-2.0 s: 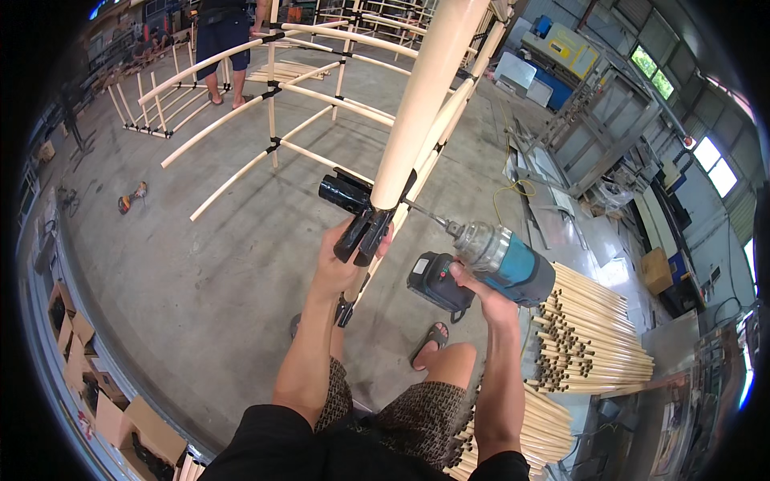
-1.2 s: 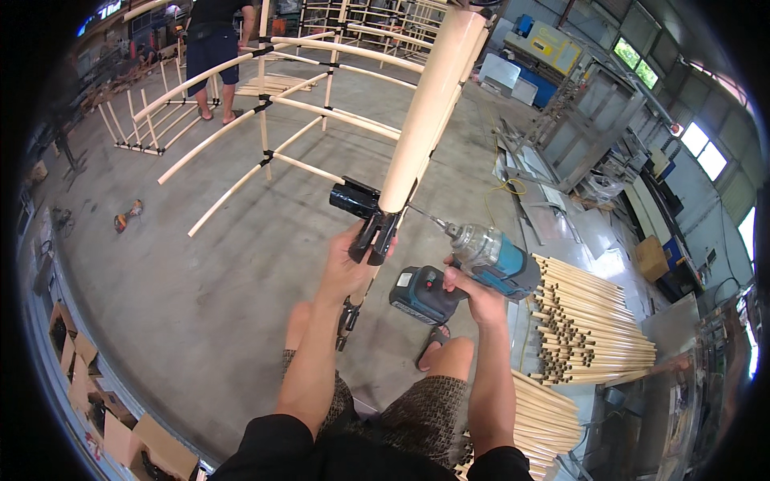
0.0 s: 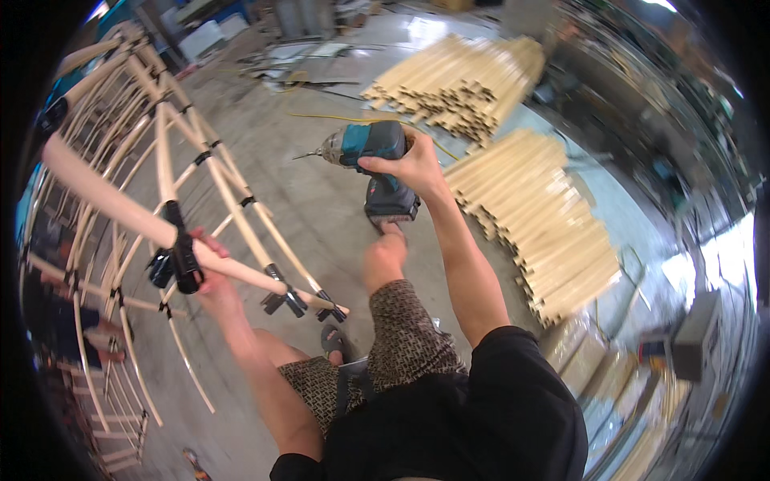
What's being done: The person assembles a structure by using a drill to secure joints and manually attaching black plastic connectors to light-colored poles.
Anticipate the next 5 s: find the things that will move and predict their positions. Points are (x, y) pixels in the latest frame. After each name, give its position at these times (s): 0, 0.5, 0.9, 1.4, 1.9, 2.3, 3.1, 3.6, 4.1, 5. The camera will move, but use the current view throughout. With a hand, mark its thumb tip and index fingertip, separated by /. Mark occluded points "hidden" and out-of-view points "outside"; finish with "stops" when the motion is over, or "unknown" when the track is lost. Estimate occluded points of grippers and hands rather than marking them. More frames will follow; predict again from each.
teal cordless drill: (379, 162) (478, 327) (485, 372) (470, 429) (461, 430) (479, 408) stops
left hand: (197, 292)/(198, 229) (223, 219)/(222, 218) (228, 209)/(228, 217) (246, 162)/(248, 167) (264, 140)/(255, 120) (244, 141)/(230, 112) (275, 350)/(270, 336) (209, 417)/(220, 416) (188, 395)/(202, 398) (227, 379)/(230, 385)
right hand: (366, 163)/(379, 137) (466, 322)/(489, 318) (474, 377)/(494, 380) (464, 423)/(477, 433) (444, 422)/(463, 433) (441, 462)/(429, 450) (457, 438)/(455, 435) (452, 441)/(452, 439) (460, 461)/(460, 458) (481, 476)/(477, 471)

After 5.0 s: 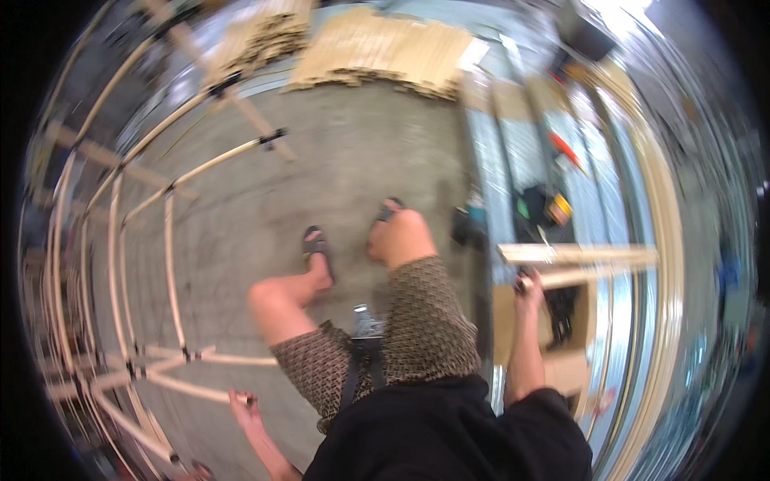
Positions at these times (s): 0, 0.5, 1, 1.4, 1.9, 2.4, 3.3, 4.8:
light-colored pole: (584, 275) (601, 297) (552, 422) (532, 434) (521, 440) (513, 453) outside outside
left hand: (227, 388)/(236, 393) (224, 336)/(233, 337) (398, 394)/(400, 383) (418, 446)/(418, 428) (383, 446)/(387, 429) (343, 464)/(342, 451) (410, 435)/(412, 421) (334, 392)/(342, 393)
right hand: (536, 270)/(529, 271) (541, 294)/(533, 296) (402, 420)/(389, 414) (380, 451)/(376, 443) (426, 422)/(419, 410) (488, 385)/(481, 381) unknown

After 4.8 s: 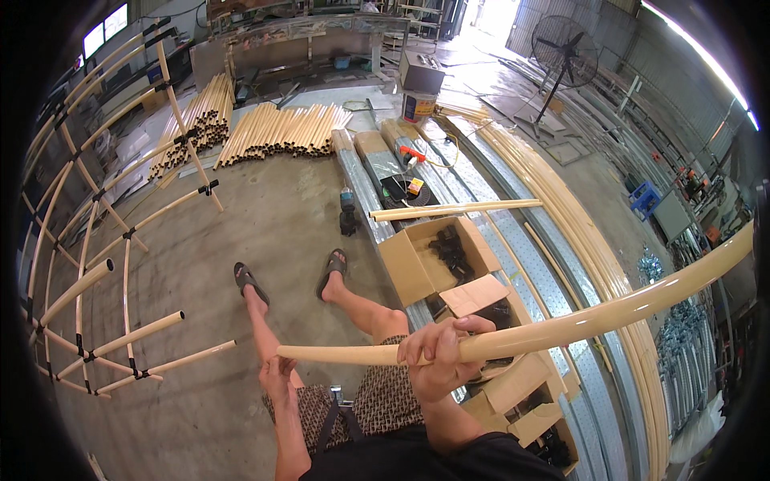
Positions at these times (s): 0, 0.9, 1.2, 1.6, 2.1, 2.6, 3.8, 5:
light-colored pole: (505, 343) (474, 324) (300, 162) (262, 411) (278, 415) (289, 410) (307, 373) (339, 361)
left hand: (273, 355)/(280, 355) (329, 364)/(331, 363) (331, 352)/(333, 343) (251, 379)/(268, 375) (256, 382)/(268, 374) (274, 379)/(288, 375) (298, 349)/(311, 344) (389, 354)/(378, 344)
right hand: (446, 331)/(462, 320) (504, 277)/(515, 265) (431, 314)/(440, 313) (415, 365)/(409, 356) (392, 368)/(381, 354) (408, 371)/(401, 353) (420, 330)/(413, 316) (416, 343)/(411, 326)

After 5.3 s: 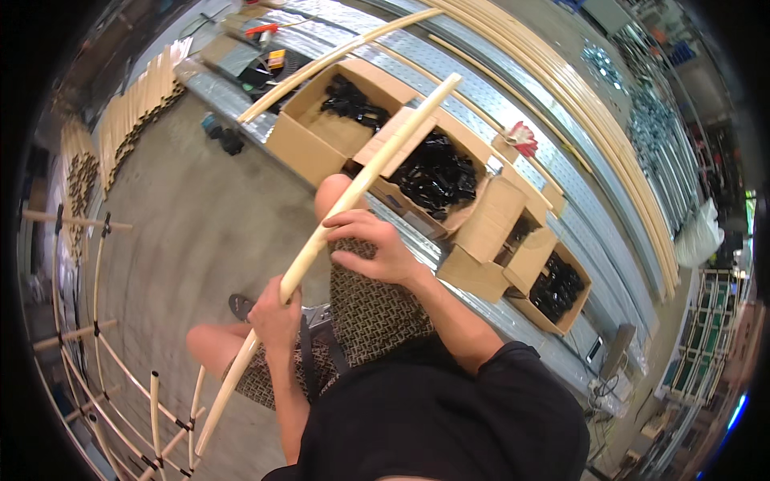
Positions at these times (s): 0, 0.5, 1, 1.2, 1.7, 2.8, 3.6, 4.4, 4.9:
light-colored pole: (320, 238) (312, 226) (307, 215) (302, 224) (284, 230) (303, 247) (307, 304) stops
black plastic connector: hidden hidden hidden hidden hidden hidden (268, 314) (282, 341) (282, 345)
cardboard box with flaps: (499, 240) (500, 231) (506, 225) (501, 227) (488, 244) (491, 236) (478, 248) stops
left hand: (298, 285)/(285, 278) (300, 272)/(289, 271) (306, 273)/(294, 278) (307, 279)/(299, 287) (299, 292)/(294, 300) (308, 293)/(300, 287) (265, 337)/(245, 311) (269, 352)/(248, 336) (272, 354)/(254, 340)
right hand: (339, 257)/(334, 239) (471, 253)/(475, 249) (447, 224)/(442, 221) (458, 211)/(449, 215) (490, 227)/(488, 231) (495, 230)/(498, 231) (286, 310)/(272, 296) (297, 348)/(282, 328) (298, 350)/(282, 334)

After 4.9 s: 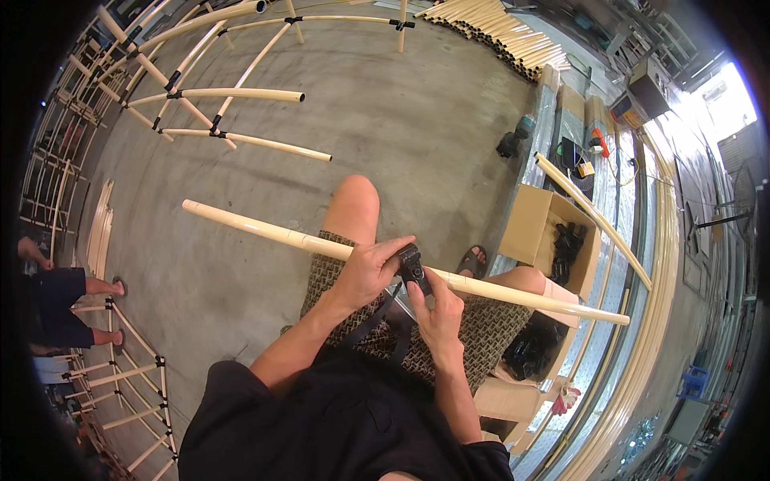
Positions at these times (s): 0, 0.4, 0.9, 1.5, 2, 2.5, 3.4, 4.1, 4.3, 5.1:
black plastic connector: (413, 268) (402, 264) (392, 267) (387, 267) (387, 263) (392, 253) (410, 262) (426, 261) (423, 260) (418, 254)
left hand: (398, 257)/(411, 237) (388, 249)/(399, 233) (376, 249)/(381, 239) (371, 249)/(378, 243) (367, 245)/(377, 236) (372, 244)/(374, 218) (380, 263)/(398, 243) (405, 260)/(419, 233) (401, 259)/(417, 235) (401, 259)/(415, 229)
right hand: (410, 285)/(425, 267) (404, 277)/(413, 265) (386, 281)/(395, 266) (383, 280)/(393, 269) (385, 274)/(393, 261) (391, 261)/(396, 251) (428, 260)/(413, 263) (439, 256)/(425, 260) (435, 253)/(421, 259) (439, 239)/(417, 257)

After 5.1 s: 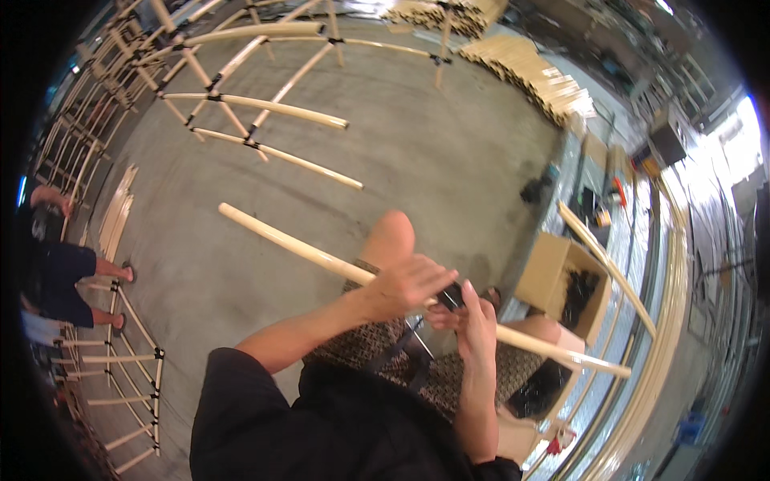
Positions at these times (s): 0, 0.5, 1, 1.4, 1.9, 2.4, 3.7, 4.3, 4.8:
black plastic connector: (449, 295) (422, 296) (418, 294) (424, 285) (422, 270) (422, 274) stops
left hand: (433, 297)/(450, 272) (422, 306)/(431, 279) (417, 314)/(423, 288) (420, 304)/(427, 289) (423, 286)/(427, 271) (425, 295)/(428, 271) (421, 295)/(426, 264) stops
right hand: (469, 283)/(445, 296) (441, 293)/(437, 284) (430, 307)/(435, 290) (425, 295)/(436, 268) (418, 304)/(425, 276) stops

